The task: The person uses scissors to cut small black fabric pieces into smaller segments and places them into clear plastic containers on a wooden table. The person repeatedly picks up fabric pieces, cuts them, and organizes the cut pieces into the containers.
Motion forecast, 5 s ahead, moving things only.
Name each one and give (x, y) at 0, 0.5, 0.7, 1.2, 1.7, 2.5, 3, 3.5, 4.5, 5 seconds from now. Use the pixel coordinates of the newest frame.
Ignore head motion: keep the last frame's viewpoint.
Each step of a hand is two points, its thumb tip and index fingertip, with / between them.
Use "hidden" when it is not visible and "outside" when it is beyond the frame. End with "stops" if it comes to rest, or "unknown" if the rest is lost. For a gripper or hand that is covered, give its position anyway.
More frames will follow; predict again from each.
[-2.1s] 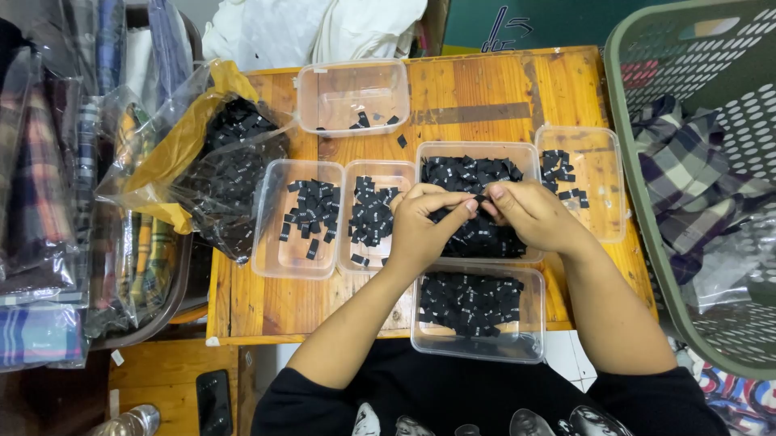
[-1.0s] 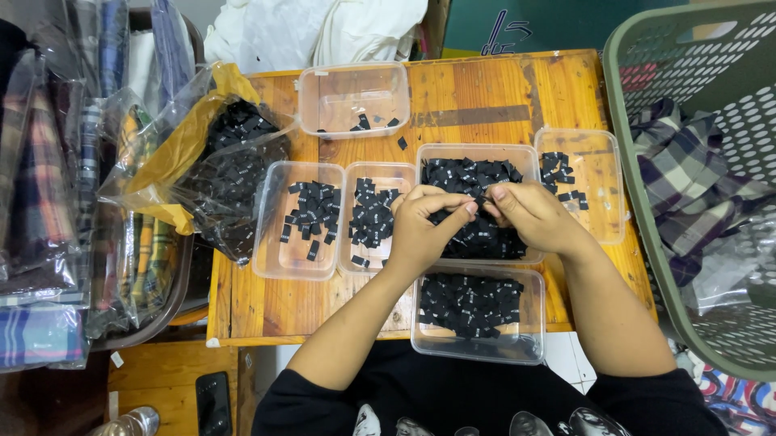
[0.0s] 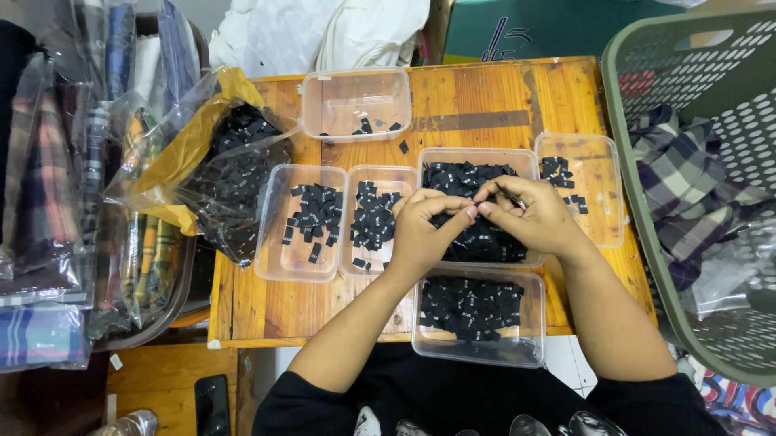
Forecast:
black thread snips: (514, 200) (518, 198) (519, 196) (512, 197) (496, 195) (487, 202) (486, 203) (486, 203) (487, 205) (493, 201)
right hand: (481, 207)/(479, 201) (489, 195)/(485, 200) (493, 190)/(485, 197) (485, 198)/(484, 197) (505, 184)/(484, 204) (493, 192)/(493, 225) (492, 191)/(494, 226) (492, 191)/(495, 225) (492, 193)/(495, 226) (498, 189)/(489, 216)

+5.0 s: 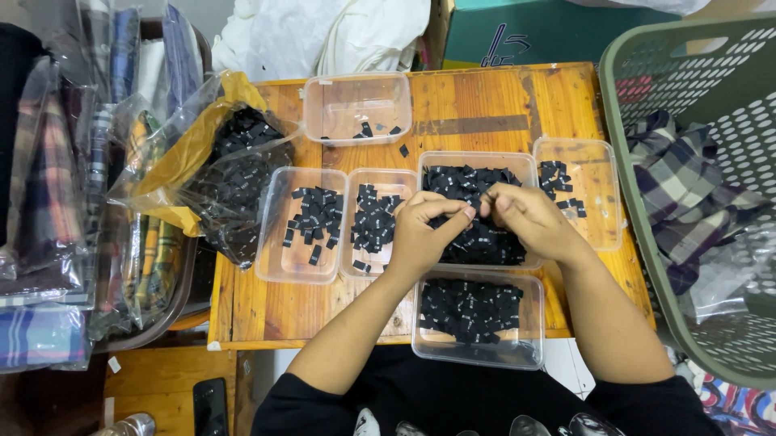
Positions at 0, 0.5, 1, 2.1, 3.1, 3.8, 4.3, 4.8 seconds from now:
black thread snips: (492, 203) (510, 204) (510, 210) (519, 201) (517, 200) (516, 192) (520, 190) (488, 214)
right hand: (496, 192)/(488, 218) (482, 208)/(481, 205) (481, 217)/(482, 211) (486, 198)/(481, 200) (487, 201)/(484, 202) (524, 179)/(489, 185) (529, 185)/(499, 193) (491, 196)/(474, 225)

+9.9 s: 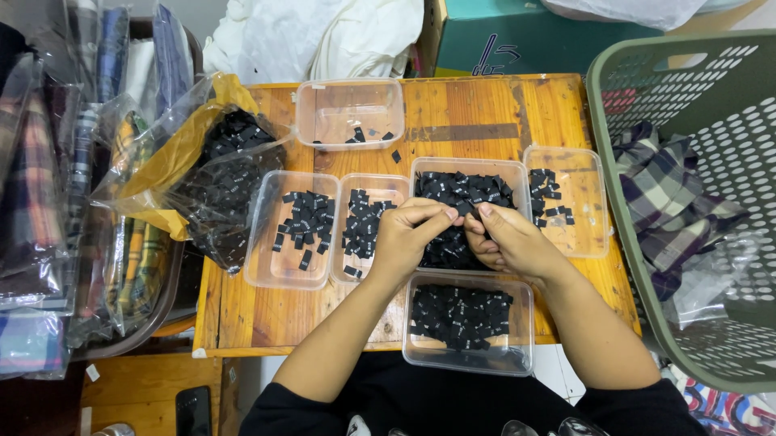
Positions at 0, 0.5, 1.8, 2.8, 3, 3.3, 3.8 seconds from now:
black thread snips: (478, 216) (477, 215) (476, 214) (477, 215) (492, 216) (494, 208) (499, 206)
right hand: (481, 202)/(475, 233) (480, 203)/(475, 234) (481, 203)/(477, 235) (481, 203)/(477, 234) (492, 193)/(474, 222) (471, 216)/(465, 213) (472, 216)/(470, 211)

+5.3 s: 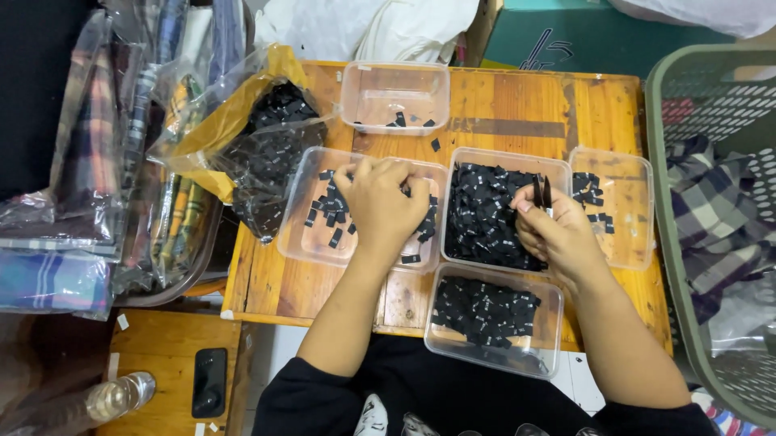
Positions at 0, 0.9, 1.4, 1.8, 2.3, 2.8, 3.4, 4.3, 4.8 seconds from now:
black thread snips: (543, 199) (541, 197) (543, 196) (538, 201) (542, 196) (538, 200) (529, 208) (534, 205) (534, 205)
small black fabric label: hidden (458, 228) (485, 205) (494, 209) (492, 208) (498, 214) (505, 211) (512, 210) (516, 212)
left hand: (413, 179)/(420, 178) (463, 236)/(463, 228) (481, 204)/(479, 206) (490, 207)/(488, 213) (486, 205)/(487, 211) (491, 214)/(493, 210) (506, 215)/(500, 211) (514, 227)/(512, 204) (514, 233)/(515, 213)
right hand: (519, 202)/(516, 202) (517, 203)/(511, 203) (519, 202)/(512, 200) (512, 211)/(508, 206) (520, 203)/(516, 198) (516, 206)/(511, 206) (507, 209)/(505, 219) (514, 204)/(510, 220) (514, 202)/(513, 222)

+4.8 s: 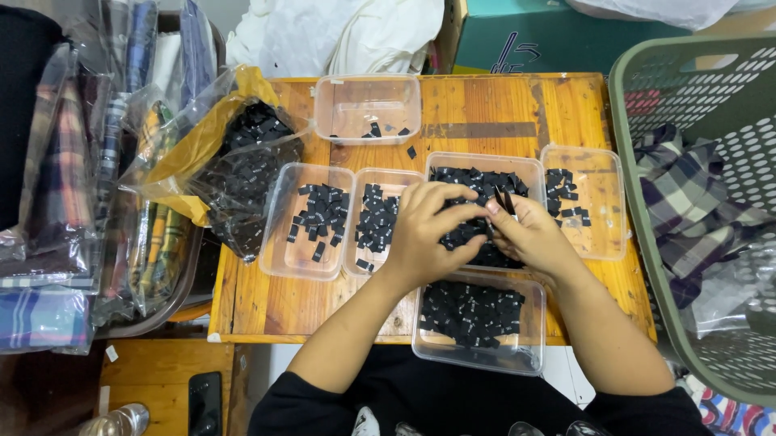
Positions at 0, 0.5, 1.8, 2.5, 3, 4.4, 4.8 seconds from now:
black thread snips: (506, 205) (508, 202) (492, 220) (486, 215) stops
small black fabric label: (487, 213) (477, 211) stops
left hand: (487, 234)/(485, 215) (478, 221)/(475, 220) (466, 210)/(468, 206) (470, 212)/(471, 206) stops

